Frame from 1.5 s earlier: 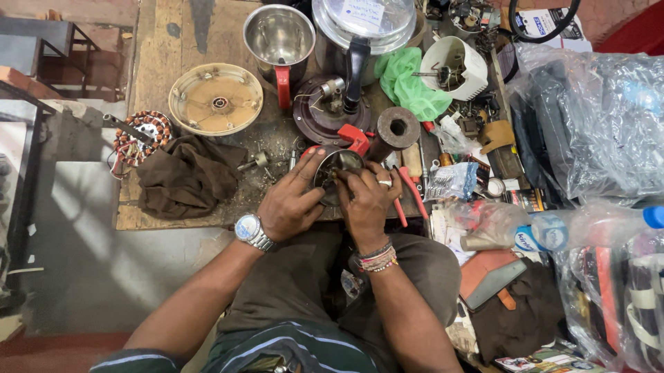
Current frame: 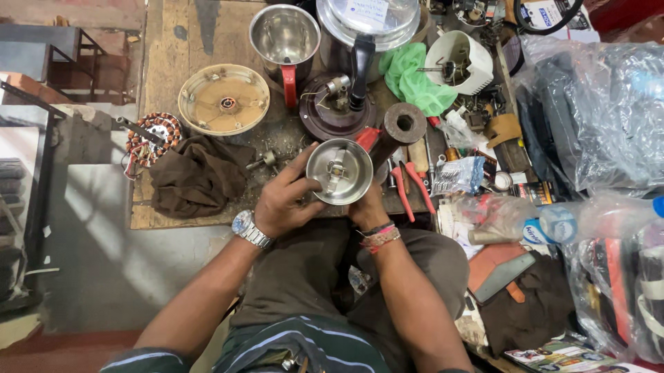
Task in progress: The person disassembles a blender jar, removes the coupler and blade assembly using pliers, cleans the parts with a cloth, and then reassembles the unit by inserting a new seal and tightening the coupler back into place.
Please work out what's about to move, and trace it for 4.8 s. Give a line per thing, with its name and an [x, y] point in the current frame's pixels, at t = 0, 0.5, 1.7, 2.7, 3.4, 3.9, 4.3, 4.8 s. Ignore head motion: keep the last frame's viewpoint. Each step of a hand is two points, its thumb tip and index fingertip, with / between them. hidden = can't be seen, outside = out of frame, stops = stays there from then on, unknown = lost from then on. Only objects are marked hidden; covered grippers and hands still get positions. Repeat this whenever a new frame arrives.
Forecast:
small steel blender jar with red base and handle: [339, 171] [342, 171] [312, 181] [315, 170] [350, 165] [305, 180] [316, 188] [316, 188]
metal blade assembly with shaft: [336, 171] [340, 169] hidden hidden [266, 147] [280, 142] [308, 143] [336, 151]
left hand: [323, 203]/[317, 186] [327, 203]/[319, 189] [309, 179]/[312, 173] [307, 152]/[329, 146] [258, 151]/[260, 141] [272, 147]/[271, 137] [302, 148]/[301, 137] [331, 159]/[328, 147]
right hand: [359, 161]/[346, 154] [366, 156]/[346, 148] [357, 180]/[354, 177] [356, 200]/[372, 155] [350, 199]/[391, 153] [303, 198]/[315, 162] [393, 172]/[396, 166] [516, 170]/[526, 165]

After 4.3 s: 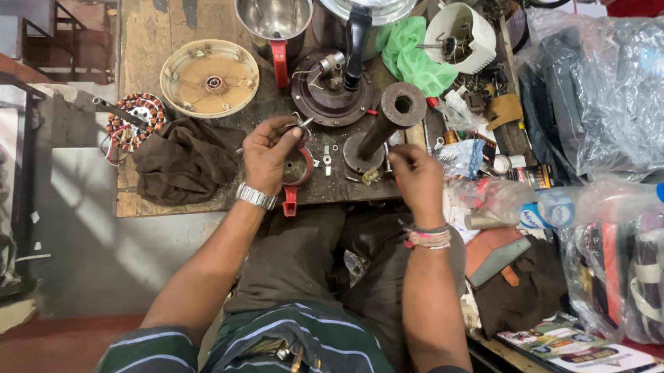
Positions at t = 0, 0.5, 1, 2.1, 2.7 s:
metal blade assembly with shaft: [302, 125] [332, 134] [337, 134] stops
left hand: [296, 131]/[294, 119] [327, 142]/[324, 130] [335, 141]/[332, 129] stops
right hand: [391, 156]/[393, 150] [516, 155]/[526, 150] [510, 143]/[528, 131] [532, 125]/[536, 117] [518, 148]/[507, 134]

